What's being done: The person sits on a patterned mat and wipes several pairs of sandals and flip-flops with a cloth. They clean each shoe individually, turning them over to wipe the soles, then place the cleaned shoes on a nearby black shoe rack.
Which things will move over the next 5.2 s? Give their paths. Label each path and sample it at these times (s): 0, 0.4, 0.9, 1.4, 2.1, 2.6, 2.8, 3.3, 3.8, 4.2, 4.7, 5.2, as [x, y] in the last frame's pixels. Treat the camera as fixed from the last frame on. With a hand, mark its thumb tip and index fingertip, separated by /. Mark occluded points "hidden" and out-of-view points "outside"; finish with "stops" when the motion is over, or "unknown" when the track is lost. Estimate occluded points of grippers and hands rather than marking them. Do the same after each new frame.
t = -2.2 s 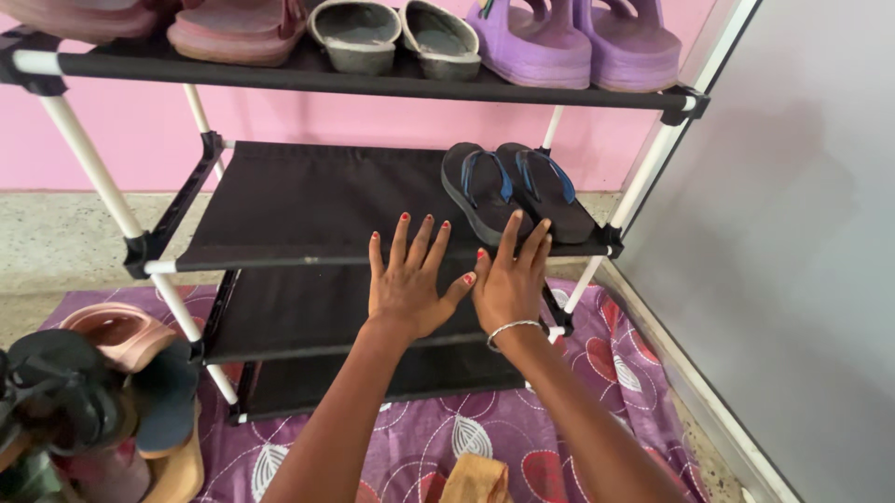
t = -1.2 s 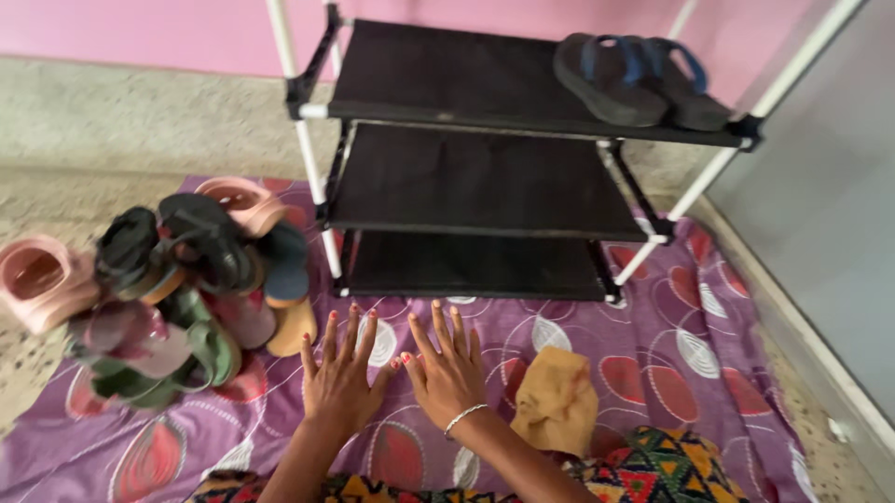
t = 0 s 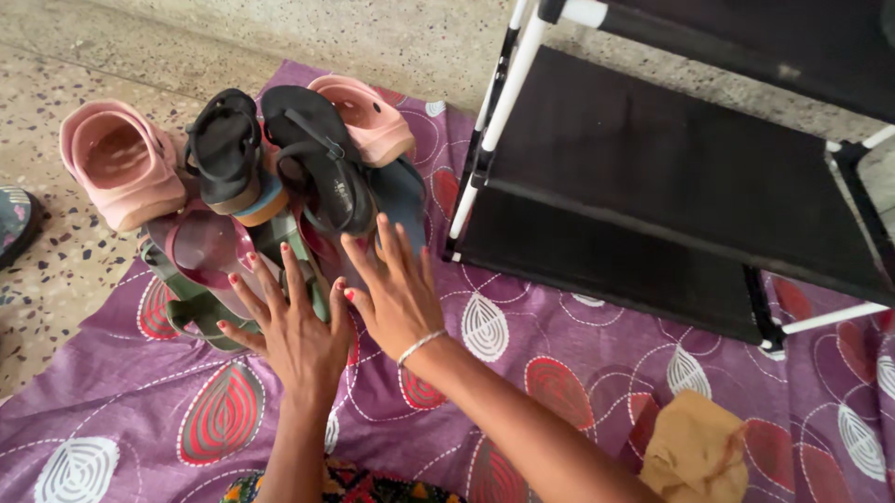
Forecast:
black strappy sandal: [319, 158] [319, 158] [353, 240] [424, 315] [559, 401] [573, 404] [569, 407] [573, 402] [570, 416] [568, 416] [559, 395] [564, 411]
mustard yellow cloth: [695, 450] [695, 450] [695, 450] [695, 450] [695, 450] [671, 455] [666, 456] [615, 472] [650, 461] [609, 459] [588, 466] [653, 470]
left hand: [341, 285]/[282, 247] [345, 276]/[284, 245] [379, 304]/[336, 270] [437, 370]/[413, 335] [554, 466]/[544, 393] [586, 491]/[565, 412] [553, 475]/[557, 406] [547, 483]/[555, 410] [557, 474]/[549, 406] [551, 459]/[548, 410] [527, 449]/[524, 424] [535, 446]/[524, 445]
right hand: [350, 291]/[347, 234] [359, 270]/[352, 231] [400, 336]/[401, 315] [459, 427]/[468, 405] [608, 496]/[614, 466] [629, 468]/[667, 415] [639, 478]/[656, 431] outside/[604, 446] outside/[633, 451] [609, 495]/[584, 457] outside/[570, 472] outside/[630, 454]

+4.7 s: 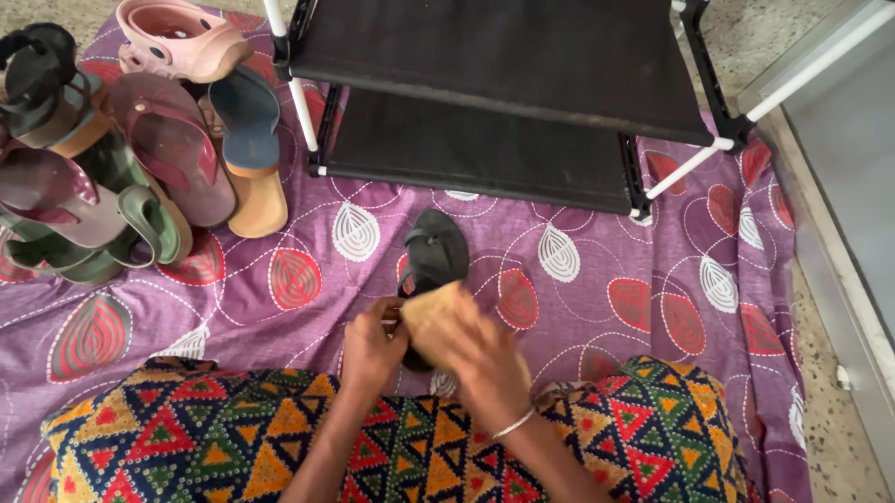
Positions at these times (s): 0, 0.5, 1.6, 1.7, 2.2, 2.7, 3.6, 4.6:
black strappy sandal: [435, 272] [437, 285] [431, 267] [430, 272] [434, 286] [425, 283] [453, 312] [452, 312]
mustard yellow cloth: [441, 320] [508, 316] [469, 357] [474, 368] [441, 355] [528, 342] [519, 315] [533, 323]
left hand: [404, 322]/[402, 302] [408, 318]/[401, 319] [416, 298]/[413, 295] [416, 298]/[408, 296] [413, 296]/[409, 295] [395, 282]/[394, 305] [401, 310]/[408, 285] [415, 316]/[395, 276]
right hand: [469, 363]/[429, 329] [507, 354]/[492, 309] [417, 342]/[415, 305] [424, 363]/[412, 318] [450, 382]/[426, 347] [542, 348]/[529, 308] [530, 336]/[528, 293] [529, 358]/[529, 318]

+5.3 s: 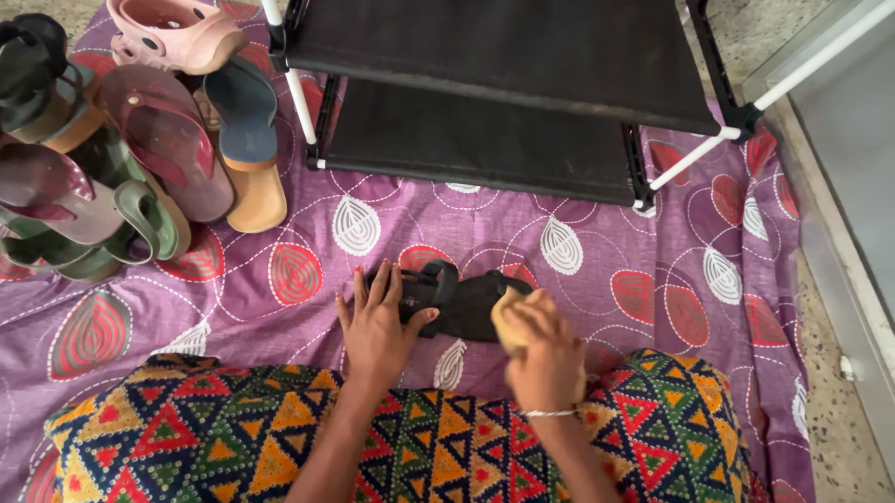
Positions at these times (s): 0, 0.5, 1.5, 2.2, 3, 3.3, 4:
mustard yellow cloth: [517, 319] [536, 318] [472, 337] [491, 325] [498, 319] [499, 319] [529, 313]
left hand: [435, 312]/[393, 267] [439, 311]/[419, 283] [429, 300]/[423, 294] [431, 303]/[430, 306] [430, 324]/[433, 306] [421, 320]/[427, 305] [416, 313]/[418, 308]
right hand: [521, 351]/[511, 310] [541, 349]/[537, 308] [483, 364]/[456, 331] [510, 350]/[489, 317] [507, 352]/[493, 315] [515, 347]/[503, 314] [528, 343]/[523, 306]

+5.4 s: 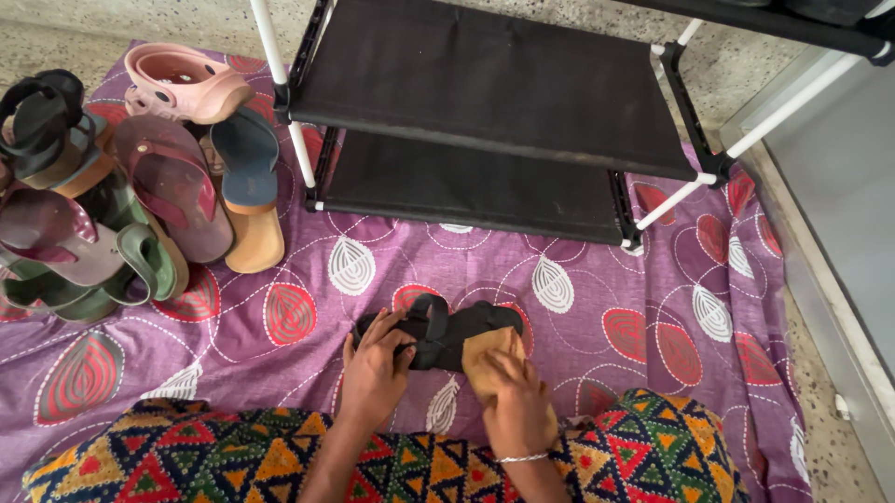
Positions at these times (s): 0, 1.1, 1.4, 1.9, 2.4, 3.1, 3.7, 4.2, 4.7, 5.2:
mustard yellow cloth: [492, 359] [513, 353] [515, 350] [499, 353] [500, 355] [473, 366] [502, 353] [484, 372] [528, 327] [527, 319]
left hand: [410, 352]/[407, 345] [436, 362]/[424, 342] [424, 358]/[422, 340] [427, 343]/[428, 344] [458, 372]/[435, 348] [370, 357]/[368, 312] [401, 330]/[400, 319] [448, 354]/[437, 341] [444, 371]/[429, 354] [440, 375]/[398, 309]
right hand: [499, 400]/[485, 355] [513, 393]/[511, 348] [512, 387]/[511, 343] [505, 386]/[495, 345] [504, 388]/[494, 347] [484, 402]/[460, 357] [505, 394]/[492, 347] [496, 406]/[475, 367] [527, 365]/[524, 324] [523, 351]/[523, 307]

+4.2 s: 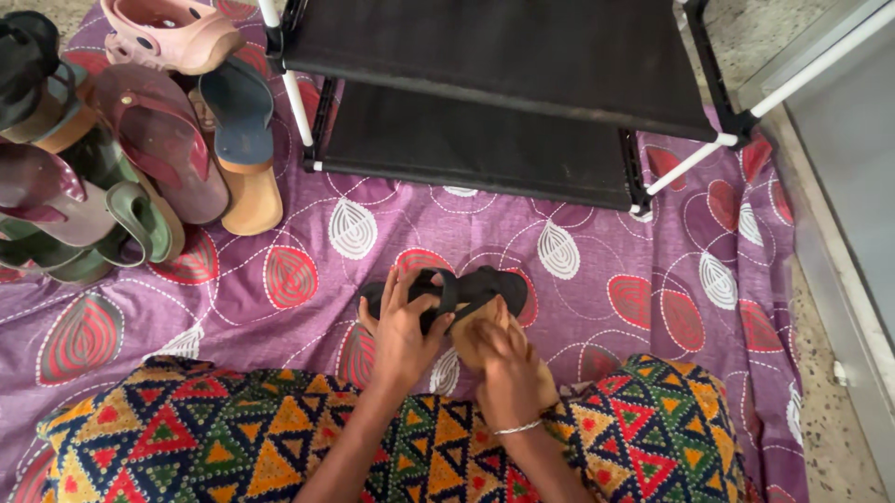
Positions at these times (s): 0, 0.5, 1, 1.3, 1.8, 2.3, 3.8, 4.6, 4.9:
black strappy sandal: [447, 296] [449, 310] [443, 308] [443, 307] [446, 326] [445, 326] [453, 308] [455, 295] [457, 301]
mustard yellow cloth: [485, 338] [531, 295] [531, 287] [516, 286] [500, 292] [503, 308] [564, 311] [530, 304] [525, 284]
left hand: [449, 319]/[438, 307] [445, 336]/[430, 319] [440, 340]/[398, 273] [433, 338]/[423, 277] [437, 334]/[425, 293] [440, 324]/[430, 310] [448, 347]/[409, 274] [483, 362]/[443, 286] [476, 371]/[445, 286]
right hand: [496, 372]/[477, 333] [529, 333]/[528, 292] [525, 318]/[527, 275] [517, 315]/[512, 272] [501, 319]/[486, 291] [489, 320]/[479, 314] [546, 335]/[545, 289] [491, 297]/[476, 269] [479, 280]/[473, 251]

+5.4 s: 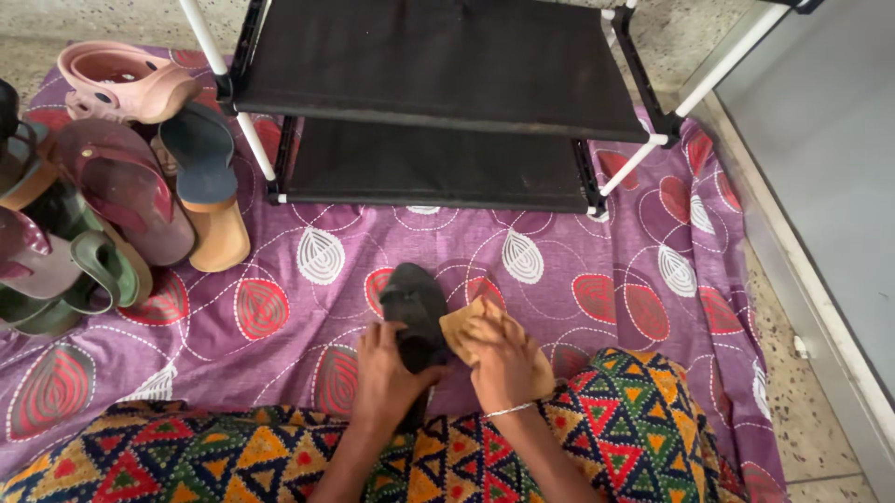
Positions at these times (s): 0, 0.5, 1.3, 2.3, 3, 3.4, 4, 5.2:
black strappy sandal: [417, 321] [412, 300] [428, 309] [425, 313] [428, 319] [423, 317] [387, 307] [453, 315]
mustard yellow cloth: [482, 334] [447, 337] [496, 359] [472, 407] [504, 385] [480, 387] [436, 399] [513, 326]
left hand: [441, 373]/[401, 328] [412, 323]/[405, 301] [462, 384]/[407, 299] [413, 313]/[409, 313] [420, 329]/[404, 301] [421, 356]/[398, 304] [406, 329]/[392, 332] [438, 349]/[424, 365]
right hand: [476, 360]/[461, 335] [457, 377]/[444, 339] [506, 349]/[490, 346] [480, 400]/[472, 402] [506, 368]/[501, 365] [482, 358]/[467, 318] [445, 389]/[406, 340] [533, 308]/[523, 279]

